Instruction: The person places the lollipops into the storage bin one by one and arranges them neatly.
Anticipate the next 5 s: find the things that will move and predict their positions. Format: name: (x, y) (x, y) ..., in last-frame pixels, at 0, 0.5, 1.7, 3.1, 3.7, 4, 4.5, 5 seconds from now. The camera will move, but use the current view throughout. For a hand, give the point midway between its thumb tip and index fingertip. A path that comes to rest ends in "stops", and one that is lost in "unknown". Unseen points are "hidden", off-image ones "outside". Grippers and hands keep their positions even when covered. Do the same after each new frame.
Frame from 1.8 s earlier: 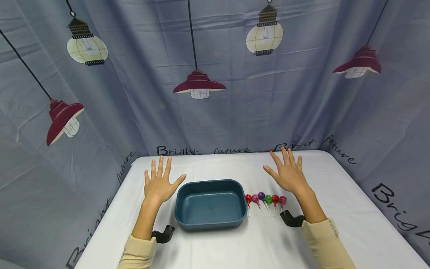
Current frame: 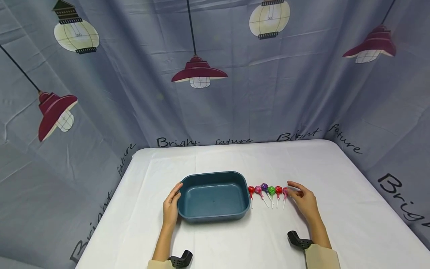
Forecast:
pink lollipop: (286, 193) (285, 193) (286, 193) (284, 199) (261, 189) (248, 181) (222, 172) (199, 177)
right hand: (293, 186) (291, 188) (289, 190) (288, 196) (264, 188) (251, 181) (225, 172) (204, 176)

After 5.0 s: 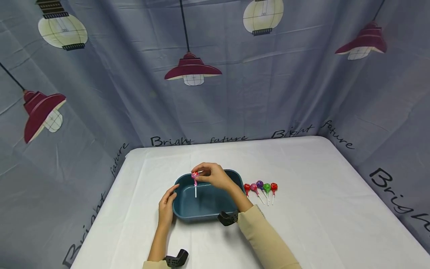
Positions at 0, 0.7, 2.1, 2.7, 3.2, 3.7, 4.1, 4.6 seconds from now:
pink lollipop: (195, 176) (187, 193) stops
right hand: (200, 175) (190, 192) (190, 193) (190, 192) (191, 190) (194, 188) (203, 185) (231, 170)

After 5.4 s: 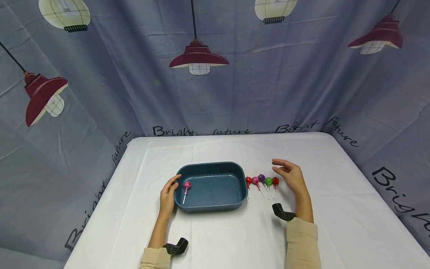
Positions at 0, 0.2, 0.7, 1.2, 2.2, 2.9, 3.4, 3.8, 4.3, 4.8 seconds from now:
red lollipop: (275, 182) (275, 182) (275, 182) (275, 181) (276, 182) (279, 182) (274, 177) (269, 174) (256, 168) (240, 163)
right hand: (278, 164) (281, 168) (281, 176) (279, 180) (280, 182) (282, 181) (278, 175) (272, 172) (260, 168) (244, 163)

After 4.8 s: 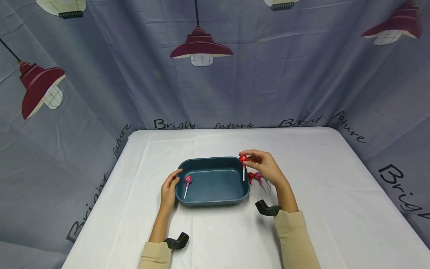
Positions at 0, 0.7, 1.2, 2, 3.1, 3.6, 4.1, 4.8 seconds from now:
red lollipop: (243, 160) (220, 161) (205, 163) (196, 172) (196, 179) stops
right hand: (248, 159) (224, 160) (209, 163) (200, 171) (200, 179) stops

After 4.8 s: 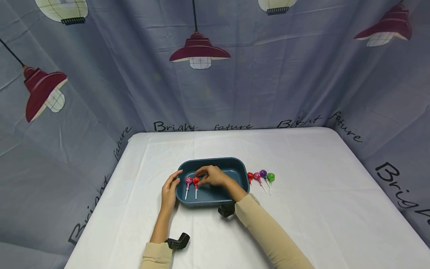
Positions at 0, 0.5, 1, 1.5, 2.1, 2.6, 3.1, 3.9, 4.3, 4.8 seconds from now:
green lollipop: (271, 178) (271, 178) (271, 178) (271, 178) (271, 178) (271, 178) (271, 177) (272, 180) (268, 179) (257, 173)
right hand: (202, 179) (210, 174) (233, 160) (264, 159) (279, 167) (276, 174) (276, 176) (278, 179) (273, 178) (262, 173)

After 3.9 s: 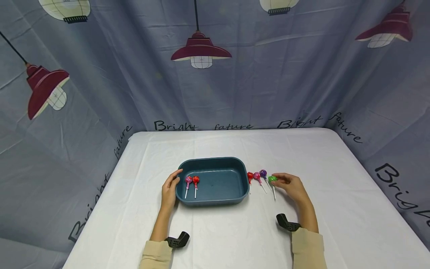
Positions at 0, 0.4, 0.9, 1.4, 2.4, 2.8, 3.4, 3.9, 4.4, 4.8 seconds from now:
green lollipop: (272, 180) (268, 179) (257, 173) (243, 171) (213, 171) (207, 171) (205, 177) stops
right hand: (278, 179) (273, 178) (262, 173) (248, 170) (218, 170) (213, 171) (210, 175) stops

